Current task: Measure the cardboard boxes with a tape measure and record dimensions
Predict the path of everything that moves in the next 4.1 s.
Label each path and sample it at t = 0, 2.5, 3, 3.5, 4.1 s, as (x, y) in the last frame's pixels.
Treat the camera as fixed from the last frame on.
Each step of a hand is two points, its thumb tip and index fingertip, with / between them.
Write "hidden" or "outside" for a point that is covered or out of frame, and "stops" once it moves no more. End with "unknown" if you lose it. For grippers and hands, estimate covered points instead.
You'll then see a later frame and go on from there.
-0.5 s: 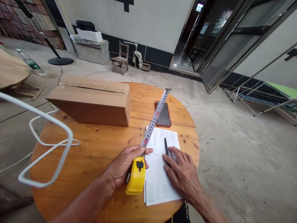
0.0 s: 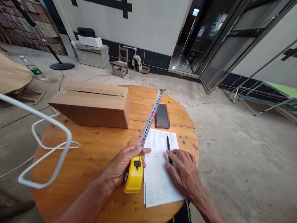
brown cardboard box: (93, 104) (82, 154) (87, 160) outside outside
black pen: (169, 151) (167, 168) stops
right hand: (169, 163)/(166, 153) (132, 145)/(104, 121) (121, 145)/(128, 115) (120, 188)/(141, 140) (124, 197)/(144, 154)

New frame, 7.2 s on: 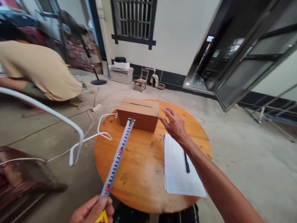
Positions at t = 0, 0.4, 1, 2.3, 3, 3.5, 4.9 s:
yellow tape measure: hidden (134, 214) (175, 181) (173, 171) (173, 170) (171, 170) (174, 169)
black pen: (186, 161) (192, 160) (220, 154) (193, 148) (193, 149) (199, 148) (195, 148)
right hand: (163, 119)/(163, 113) (195, 162)/(186, 160) (210, 155)/(204, 150) (183, 149)/(180, 150) (183, 149)/(180, 151) (188, 148)/(185, 149) (184, 149)/(181, 151)

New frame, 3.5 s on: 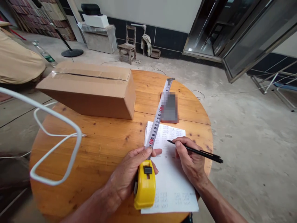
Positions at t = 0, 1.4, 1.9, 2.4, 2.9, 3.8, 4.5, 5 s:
black pen: (195, 151) (187, 150) (185, 150) (185, 150) (190, 149) stops
right hand: (177, 143)/(173, 144) (171, 144)/(167, 146) (169, 143)/(166, 146) (169, 143)/(166, 146) (173, 143)/(170, 145) stops

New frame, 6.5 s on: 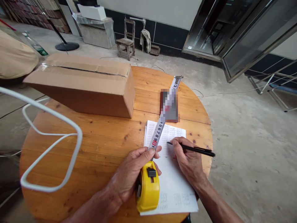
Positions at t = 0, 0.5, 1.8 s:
yellow tape measure: (148, 186) (148, 186) (121, 204)
black pen: (191, 149) (191, 149) (186, 169)
left hand: (156, 149)/(161, 153) (156, 148)/(160, 155) (133, 161)/(141, 159)
right hand: (175, 142)/(171, 145) (174, 142)/(171, 146) (183, 158)/(174, 149)

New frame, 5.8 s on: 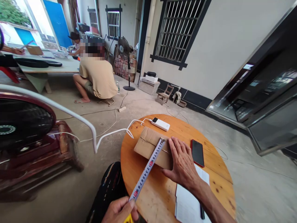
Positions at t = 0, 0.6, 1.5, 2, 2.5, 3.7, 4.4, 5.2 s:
yellow tape measure: hidden (104, 195) (97, 178) (90, 185) (67, 211) (121, 210) (126, 216) (122, 210)
brown cardboard box: (155, 149) (159, 153) (152, 163) (153, 156) (144, 152) (164, 155) (163, 155) (168, 143)
right hand: (165, 166)/(168, 139) (174, 150)/(179, 139) (169, 164)/(181, 147) (166, 163)/(175, 139) (155, 169)/(144, 136) (164, 137)/(162, 131) (163, 138)/(161, 132) (164, 136)/(166, 124)

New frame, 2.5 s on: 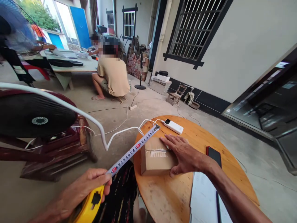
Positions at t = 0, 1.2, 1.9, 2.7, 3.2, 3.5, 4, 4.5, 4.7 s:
yellow tape measure: (91, 206) (135, 212) (139, 219) (136, 212) (127, 220) outside outside (209, 213) (208, 211)
brown cardboard box: (159, 155) (179, 162) (179, 162) (184, 149) (177, 134) stops
black pen: (218, 208) (218, 208) (218, 208) (218, 208) (218, 208) (218, 208) (250, 221) outside (271, 220)
left hand: (114, 175)/(109, 189) (141, 188)/(140, 204) (145, 188)/(144, 201) (140, 189)/(141, 203) (132, 195)/(133, 201) unknown
right hand: (171, 176)/(160, 139) (182, 143)/(178, 136) (181, 144)/(177, 137) (181, 141)/(182, 128) (177, 131)/(180, 120) unknown

